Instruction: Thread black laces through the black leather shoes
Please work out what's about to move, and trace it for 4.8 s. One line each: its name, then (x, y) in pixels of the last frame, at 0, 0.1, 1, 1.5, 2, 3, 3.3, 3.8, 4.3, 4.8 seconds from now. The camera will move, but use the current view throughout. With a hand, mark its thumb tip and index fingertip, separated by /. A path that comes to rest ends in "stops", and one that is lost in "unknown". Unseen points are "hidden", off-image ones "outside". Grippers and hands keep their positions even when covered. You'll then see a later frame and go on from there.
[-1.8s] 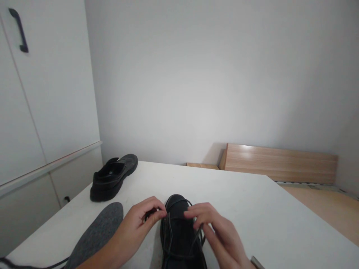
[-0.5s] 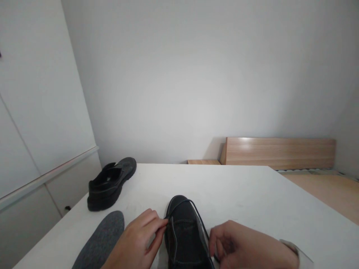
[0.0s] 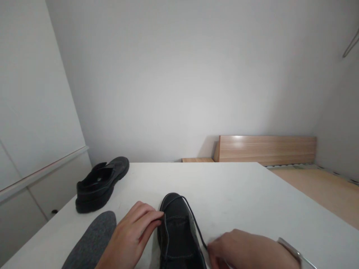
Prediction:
black shoelace: (188, 205) (189, 204) (181, 194) (162, 200) (175, 215) (175, 217) (172, 217) (172, 201) (185, 199) hidden
left hand: (160, 219)/(165, 218) (162, 220)/(165, 220) (162, 222)/(166, 215) (160, 221)/(166, 218) (168, 221)/(170, 225) (179, 185)/(175, 186) (169, 194)/(159, 204) (166, 163)/(167, 168) (182, 174)/(176, 178) (193, 237)/(192, 218)
right hand: outside outside (201, 220)/(195, 219) (184, 220)/(187, 227) (190, 226)/(183, 227) (179, 195)/(179, 195) (178, 198)/(176, 197) (186, 196)/(180, 197) (234, 162)/(225, 172) unknown

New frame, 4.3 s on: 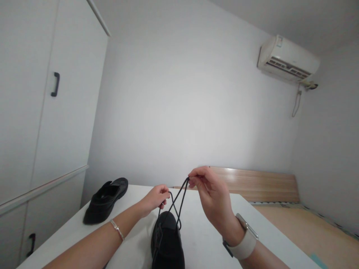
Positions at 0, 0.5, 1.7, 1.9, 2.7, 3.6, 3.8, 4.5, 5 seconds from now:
black shoelace: (176, 203) (175, 184) (176, 187) (174, 192) (176, 224) (169, 225) (170, 224) (169, 227) (170, 229)
left hand: (175, 192)/(170, 195) (178, 229)/(179, 226) (191, 149)/(190, 161) (181, 148)/(183, 151) (117, 185)/(114, 192) (157, 228)/(159, 232) (158, 228)/(160, 232) (156, 227)/(165, 233) (167, 231)/(164, 237)
right hand: (194, 177)/(190, 179) (185, 141)/(181, 142) (189, 137)/(184, 136) (197, 137)/(198, 140) (218, 201)/(217, 201) (183, 231)/(180, 239) (181, 232)/(179, 239) (180, 246)/(170, 235) (181, 243)/(176, 238)

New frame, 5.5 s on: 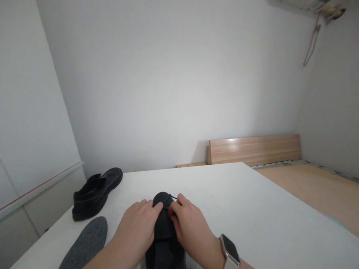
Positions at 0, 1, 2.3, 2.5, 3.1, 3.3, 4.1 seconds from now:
black leather shoe: (164, 235) (164, 235) (172, 234) (173, 233) stops
black shoelace: (168, 205) (136, 216) (121, 227) (134, 222) (139, 221) (142, 218) (158, 212)
left hand: (151, 213)/(159, 216) (146, 162)/(143, 170) (172, 249)/(181, 250) (171, 254)/(180, 250) (86, 185)/(101, 177) (78, 191)/(93, 188) (135, 210)/(133, 222)
right hand: (177, 217)/(168, 218) (145, 162)/(144, 162) (134, 178)/(135, 179) (169, 164)/(168, 167) (196, 155)/(192, 157) (199, 155)/(196, 156) (182, 189)/(187, 197)

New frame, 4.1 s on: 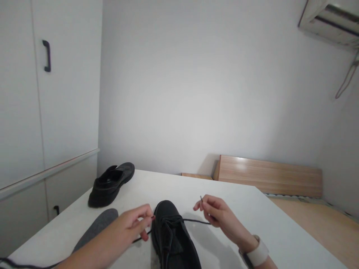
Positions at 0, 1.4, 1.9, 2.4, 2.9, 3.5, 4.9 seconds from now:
black shoelace: (176, 220) (175, 218) (174, 218) (176, 222) (176, 225) (176, 221) (176, 234)
left hand: (155, 212)/(150, 224) (155, 220)/(160, 225) (161, 220)/(163, 228) (167, 241)/(173, 223) (163, 231)/(170, 235) (176, 185)/(179, 194) (154, 193)/(154, 199)
right hand: (203, 202)/(205, 212) (191, 229)/(189, 236) (192, 230)/(187, 237) (188, 233)/(178, 224) (182, 234)/(175, 235) (190, 184)/(189, 187) (207, 203)/(205, 208)

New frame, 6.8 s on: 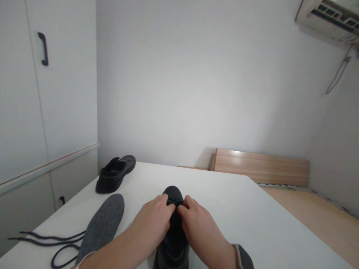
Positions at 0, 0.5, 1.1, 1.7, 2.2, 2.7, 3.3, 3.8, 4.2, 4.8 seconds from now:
black shoelace: (176, 204) (180, 202) (179, 198) (175, 207) (177, 203) (175, 207) (179, 199) (178, 199) (178, 204) (178, 205)
left hand: (165, 213)/(172, 216) (177, 188)/(179, 193) (181, 200)/(182, 202) (170, 201)/(179, 204) (172, 195)/(179, 198) (157, 200)/(155, 204) (187, 193)/(184, 198) (181, 191)/(176, 201) (178, 201)/(176, 201) (178, 202)/(182, 208)
right hand: (188, 217)/(177, 217) (187, 193)/(182, 195) (183, 181)/(175, 187) (174, 200)/(170, 198) (180, 196)/(178, 197) (198, 201)/(201, 207) (184, 187)/(184, 191) (190, 189)/(189, 194) (192, 205)/(186, 211) (180, 197)/(176, 199)

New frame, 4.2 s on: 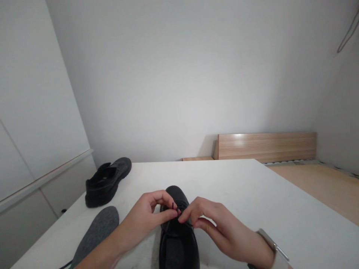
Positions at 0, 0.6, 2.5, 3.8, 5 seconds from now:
black leather shoe: (178, 230) (178, 230) (216, 207) (254, 188) (254, 188)
black shoelace: (180, 210) (180, 210) (252, 175) stops
black leather shoe: (107, 183) (107, 183) (107, 183) (170, 213) (148, 229)
gray felt insole: (95, 238) (95, 238) (95, 238) (95, 238) (157, 262)
left hand: (178, 212)/(175, 211) (178, 214)/(184, 220) (95, 196)/(98, 176) (186, 251)/(191, 247) (121, 204)/(118, 204)
right hand: (196, 219)/(188, 230) (180, 205)/(175, 209) (238, 219)/(240, 220) (203, 233)/(195, 231) outside/(160, 253)

